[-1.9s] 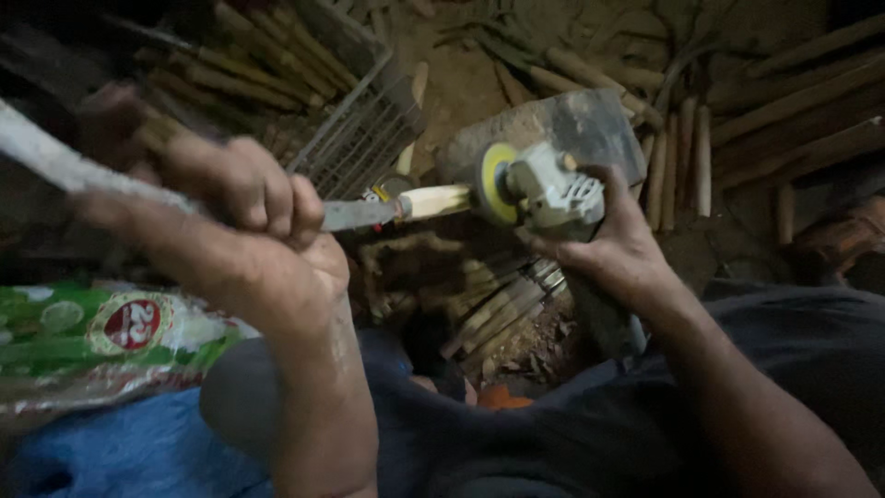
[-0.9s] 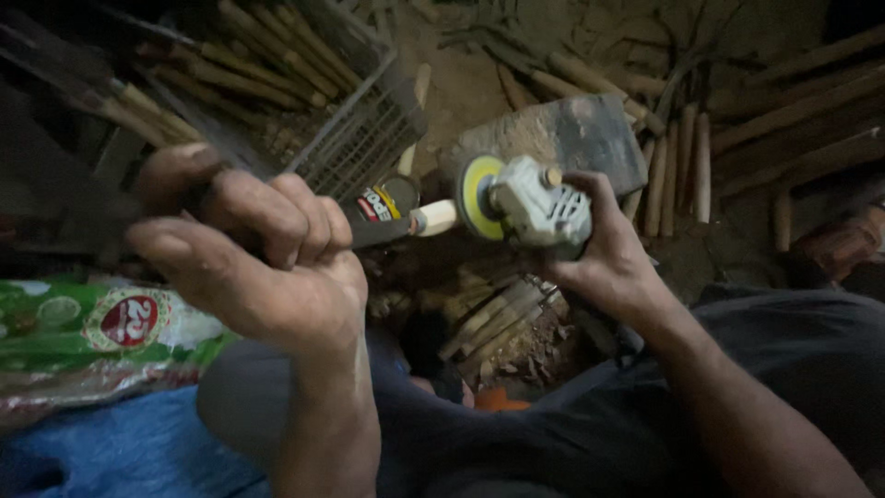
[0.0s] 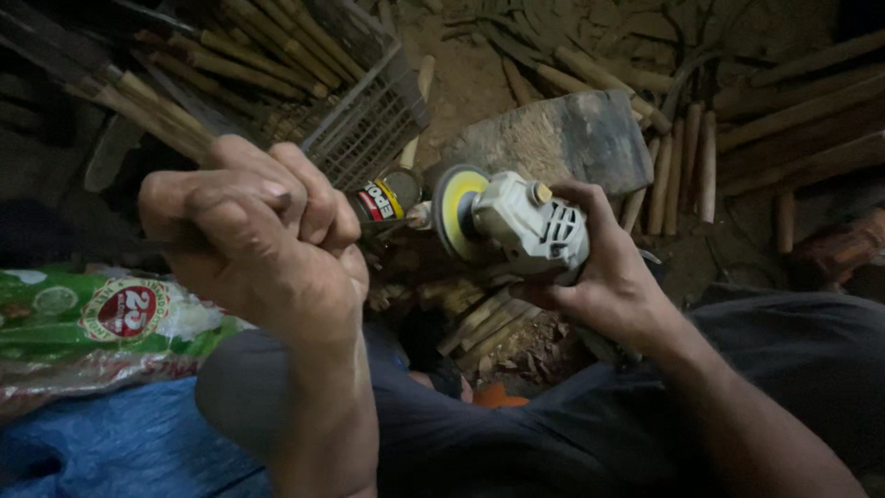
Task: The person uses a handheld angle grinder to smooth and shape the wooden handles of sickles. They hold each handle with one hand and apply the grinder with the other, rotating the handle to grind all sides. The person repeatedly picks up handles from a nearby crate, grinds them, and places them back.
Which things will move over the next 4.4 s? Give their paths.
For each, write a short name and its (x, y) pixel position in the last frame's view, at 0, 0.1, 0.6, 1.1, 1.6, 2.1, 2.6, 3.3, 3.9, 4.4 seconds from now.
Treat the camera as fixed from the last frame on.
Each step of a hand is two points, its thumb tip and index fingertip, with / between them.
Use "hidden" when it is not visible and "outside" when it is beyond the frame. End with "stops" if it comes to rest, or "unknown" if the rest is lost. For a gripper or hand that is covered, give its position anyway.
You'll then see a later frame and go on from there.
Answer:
curved sickle with wooden handle: (376, 225) (378, 228) (384, 229) (376, 225) (376, 224) (388, 227) (378, 228) (391, 236) stops
angle grinder with yellow disc: (531, 228) (536, 217) (538, 225) (547, 207) (542, 227) (546, 225) (565, 207) (552, 223) (554, 228) (550, 243)
left hand: (224, 218)/(263, 212) (232, 218)/(269, 212) (246, 218)/(283, 210) (228, 214)/(276, 219) (181, 235)/(248, 197) (202, 233)/(270, 198) (184, 240)/(241, 197) (194, 262)/(239, 202) (206, 268)/(256, 210) (206, 269)/(249, 213)
right hand: (518, 295)/(550, 188) (520, 285)/(555, 181) (523, 287)/(552, 182) (531, 264)/(566, 176) (526, 294)/(556, 189) (533, 277)/(546, 194) (545, 258)/(581, 172) (533, 290)/(566, 183) (540, 297)/(567, 187) (534, 304)/(560, 194)

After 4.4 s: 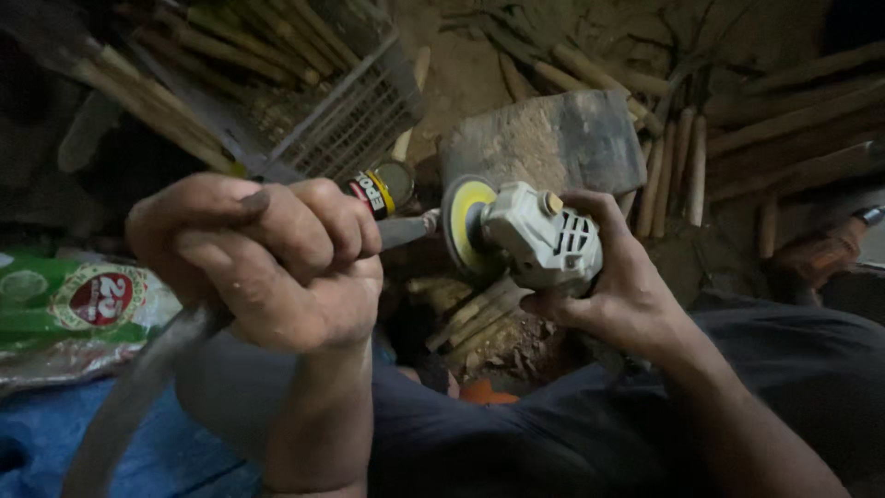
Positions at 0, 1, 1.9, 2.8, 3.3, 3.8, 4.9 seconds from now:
curved sickle with wooden handle: (394, 232) (350, 189) (382, 202) (376, 204) (386, 219) (379, 220) (358, 229)
angle grinder with yellow disc: (545, 242) (576, 196) (534, 212) (546, 206) (539, 228) (542, 214) (531, 212)
left hand: (193, 258)/(241, 200) (47, 218)/(204, 204) (75, 248)/(256, 243) (84, 233)/(254, 221) (126, 207)/(254, 231) (112, 216)/(233, 203) (41, 260)/(199, 219)
right hand: (527, 303)/(557, 193) (550, 253)/(596, 169) (514, 281)/(550, 173) (521, 265)/(561, 172) (523, 298)/(557, 187) (528, 272)/(562, 182) (505, 278)/(542, 172)

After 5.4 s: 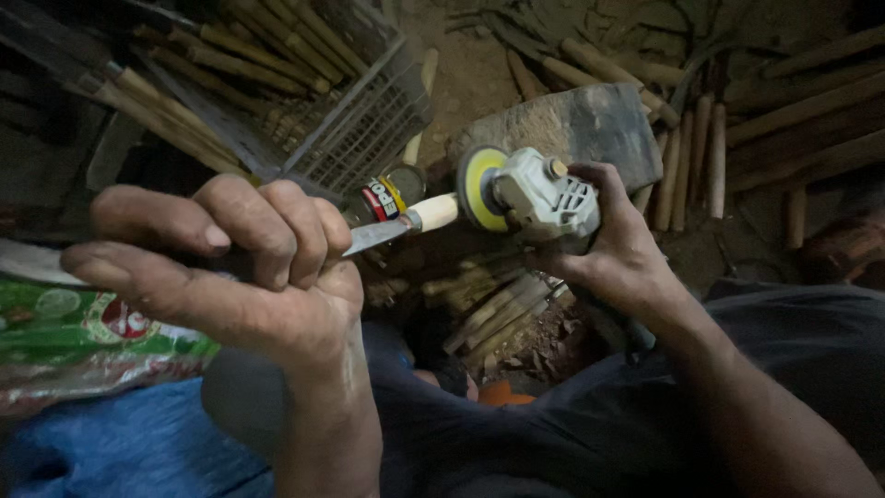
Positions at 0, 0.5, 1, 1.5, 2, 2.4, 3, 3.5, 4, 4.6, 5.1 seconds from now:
curved sickle with wooden handle: (366, 237) (357, 237) (353, 239) (351, 236) (368, 242) (373, 243) (370, 243) (363, 230) (371, 238) (388, 241) (389, 241)
angle grinder with yellow disc: (548, 202) (543, 199) (519, 217) (536, 214) (537, 216) (537, 220) (529, 226) (555, 212) (548, 216) (541, 235) (551, 216)
left hand: (77, 277)/(213, 232) (81, 270)/(205, 238) (66, 264)/(198, 230) (71, 275)/(215, 227) (93, 277)/(235, 241) (108, 278)/(236, 241) (108, 281)/(237, 242) (84, 295)/(193, 151) (102, 313)/(248, 236) (118, 330)/(277, 242) (134, 323)/(283, 245)
right hand: (526, 264)/(561, 166) (522, 255)/(560, 161) (512, 283)/(534, 186) (522, 278)/(554, 179) (519, 284)/(549, 178) (525, 288)/(556, 187) (523, 289)/(543, 197) (538, 276)/(572, 177) (534, 281)/(565, 182) (530, 303)/(559, 192) (539, 286)/(566, 183)

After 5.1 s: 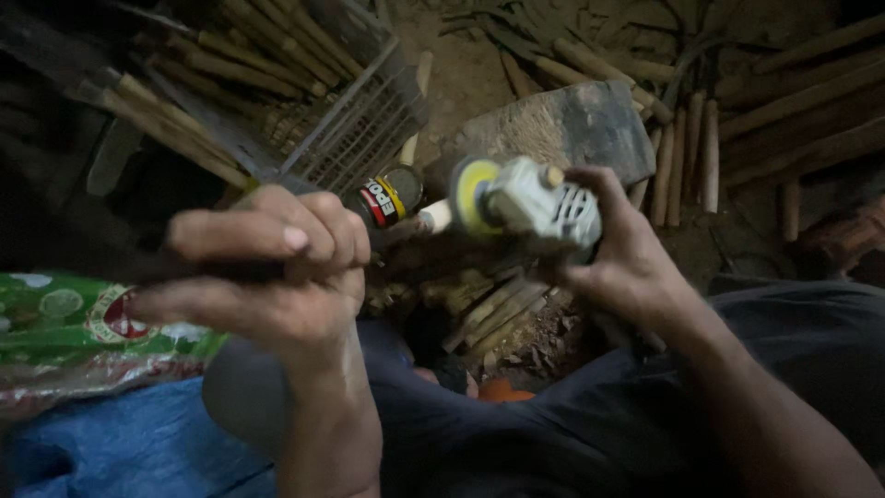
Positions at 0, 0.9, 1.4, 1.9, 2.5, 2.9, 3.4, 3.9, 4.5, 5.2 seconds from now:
curved sickle with wooden handle: (384, 237) (368, 235) (360, 228) (374, 235) (378, 237) (371, 239) (351, 235) (361, 239) (372, 248) (360, 244)
angle grinder with yellow disc: (545, 212) (526, 226) (542, 212) (539, 217) (535, 220) (528, 228) (547, 206) (532, 212) (526, 233) (553, 201)
left hand: (135, 318)/(280, 241) (109, 307)/(251, 219) (179, 255)/(216, 217) (209, 266)/(251, 216) (211, 267)/(258, 231) (201, 263)/(247, 226) (176, 260)/(189, 215) (181, 253)/(202, 216) (199, 262)/(217, 229) (182, 251)/(206, 218)
right hand: (535, 281)/(560, 178) (521, 291)/(543, 190) (529, 274)/(563, 177) (525, 287)/(550, 178) (527, 274)/(534, 191) (521, 290)/(544, 189) (534, 269)/(567, 175) (521, 271)/(544, 178) (524, 299)/(544, 193) (530, 254)/(570, 163)

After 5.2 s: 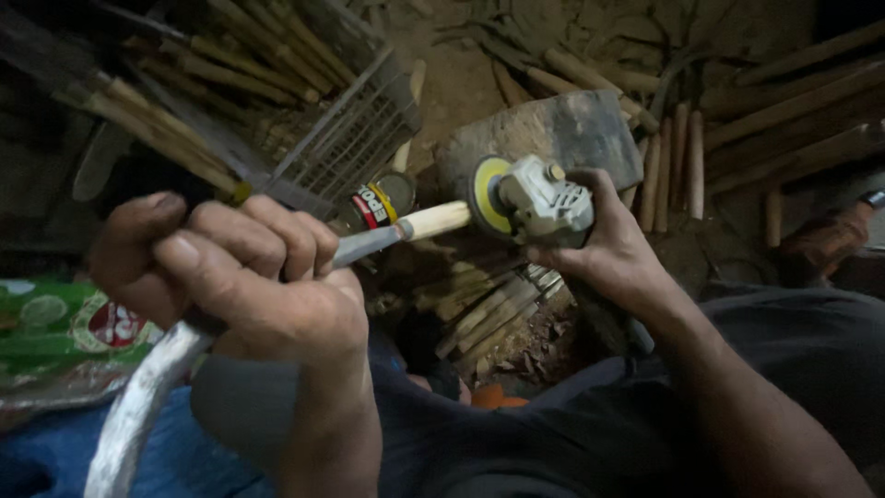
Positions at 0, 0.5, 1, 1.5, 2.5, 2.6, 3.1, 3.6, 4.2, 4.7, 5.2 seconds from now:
curved sickle with wooden handle: (355, 246) (351, 243) (360, 244) (344, 217) (370, 233) (369, 235) (365, 235) (368, 231) (361, 228) (359, 230) (362, 238)
angle grinder with yellow disc: (545, 206) (547, 205) (535, 222) (551, 207) (545, 207) (548, 209) (542, 210) (542, 212) (545, 212) (552, 207) (522, 235)
left hand: (177, 252)/(201, 219) (182, 246)/(175, 214) (185, 262)/(206, 217) (101, 267)/(198, 200) (148, 269)/(236, 226) (156, 271)/(240, 228) (156, 265)/(230, 228) (163, 260)/(236, 219) (147, 242)/(215, 210) (131, 251)/(216, 228) (120, 246)/(218, 229)
right hand: (523, 258)/(561, 170) (526, 260)/(563, 170) (529, 283)/(549, 193) (533, 269)/(568, 176) (523, 261)/(555, 173) (524, 268)/(560, 166) (526, 271)/(556, 175) (522, 271)/(554, 179) (527, 275)/(562, 176) (529, 269)/(569, 173) (512, 301)/(538, 199)

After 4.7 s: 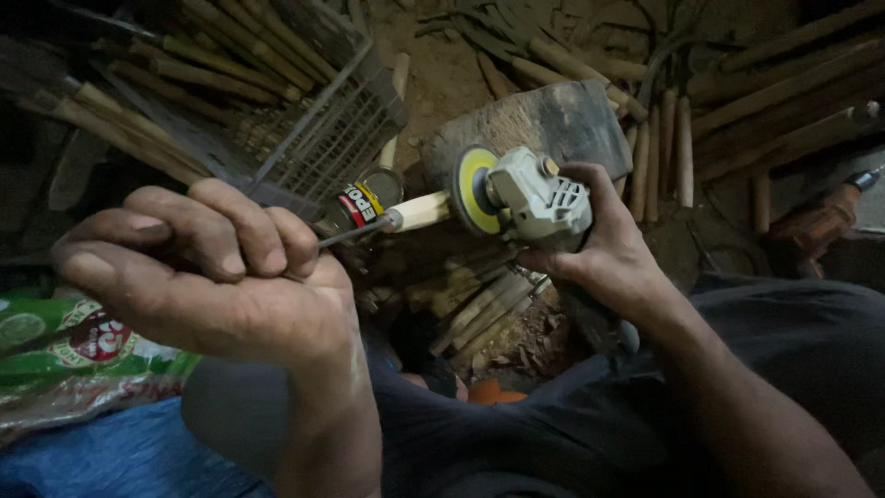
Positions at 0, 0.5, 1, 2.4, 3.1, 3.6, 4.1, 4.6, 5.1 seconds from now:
curved sickle with wooden handle: (340, 238) (343, 246) (352, 248) (339, 237) (324, 247) (339, 254) (327, 252) (323, 246) (308, 234)
angle grinder with yellow disc: (541, 202) (511, 232) (506, 236) (515, 216) (528, 212) (501, 231) (522, 217) (527, 208) (512, 213)
left hand: (94, 274)/(188, 242) (82, 269)/(191, 243) (128, 272)/(214, 263) (103, 262)/(192, 255) (65, 278)/(156, 228) (113, 287)/(185, 247) (121, 235)/(169, 198) (80, 246)/(163, 209) (61, 293)/(141, 195)
right hand: (519, 266)/(557, 167) (503, 300)/(526, 194) (498, 296)/(518, 191) (508, 280)/(527, 184) (515, 274)/(544, 179) (497, 294)/(509, 199) (507, 276)/(538, 180) (508, 255)/(533, 174) (499, 272)/(525, 190)

